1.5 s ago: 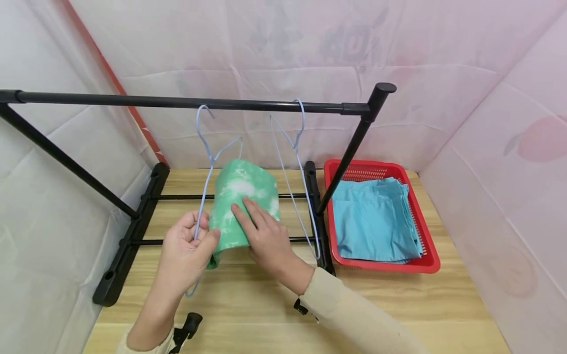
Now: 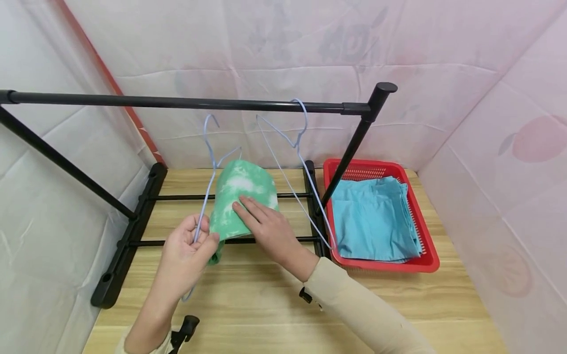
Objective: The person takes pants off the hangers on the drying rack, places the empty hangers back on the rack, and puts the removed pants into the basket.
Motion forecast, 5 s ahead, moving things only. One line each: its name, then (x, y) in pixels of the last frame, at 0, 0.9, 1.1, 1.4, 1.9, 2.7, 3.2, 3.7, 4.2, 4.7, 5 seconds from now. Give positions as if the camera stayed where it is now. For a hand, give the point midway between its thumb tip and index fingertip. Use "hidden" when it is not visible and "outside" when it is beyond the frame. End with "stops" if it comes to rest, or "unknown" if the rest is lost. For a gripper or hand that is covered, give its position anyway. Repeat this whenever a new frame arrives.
green tie-dye pants: (242, 200) (244, 183) (246, 183) (243, 184) (241, 190) (235, 193) (234, 196) (243, 197) (251, 199) (257, 201) (268, 207)
light blue wire hanger: (213, 181) (217, 176) (218, 176) (212, 177) (211, 181) (213, 188) (201, 188) (195, 186) stops
left hand: (219, 235) (223, 235) (224, 234) (221, 236) (219, 240) (209, 251) (198, 247) (188, 241) (187, 240) (181, 240) (181, 240)
right hand: (248, 214) (259, 196) (259, 193) (258, 194) (259, 196) (267, 190) (272, 189) (284, 189) (294, 191) (304, 194) (317, 200)

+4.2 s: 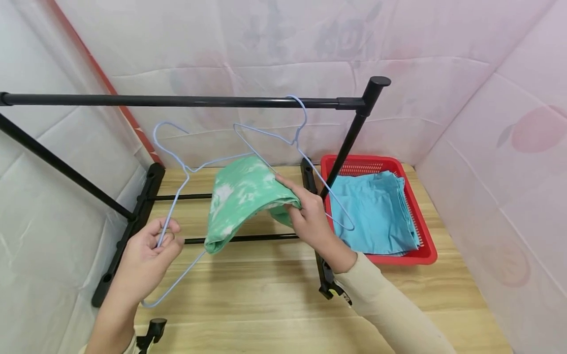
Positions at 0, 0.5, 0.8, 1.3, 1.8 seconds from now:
green tie-dye pants: (248, 197) (254, 199) (264, 204) (268, 208) (277, 204)
left hand: (184, 238) (179, 239) (178, 239) (175, 240) (171, 240)
right hand: (291, 188) (300, 190) (313, 196) (324, 195) (332, 188)

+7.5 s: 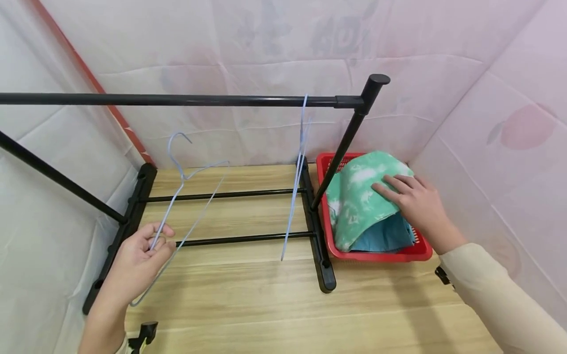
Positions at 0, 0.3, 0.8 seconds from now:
right hand: (396, 191) (411, 213) (408, 210)

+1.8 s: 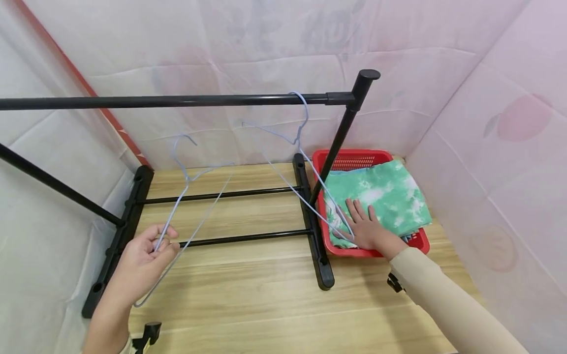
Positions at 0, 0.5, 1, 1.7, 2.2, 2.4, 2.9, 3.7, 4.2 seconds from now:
light blue wire hanger: (190, 193) (193, 191) (194, 191) (196, 192) (201, 190) (202, 191) (200, 191) (195, 190) (195, 191)
right hand: (347, 220) (361, 217) (360, 216) (339, 218) (350, 199) (354, 201) (358, 196) (374, 193) (345, 165)

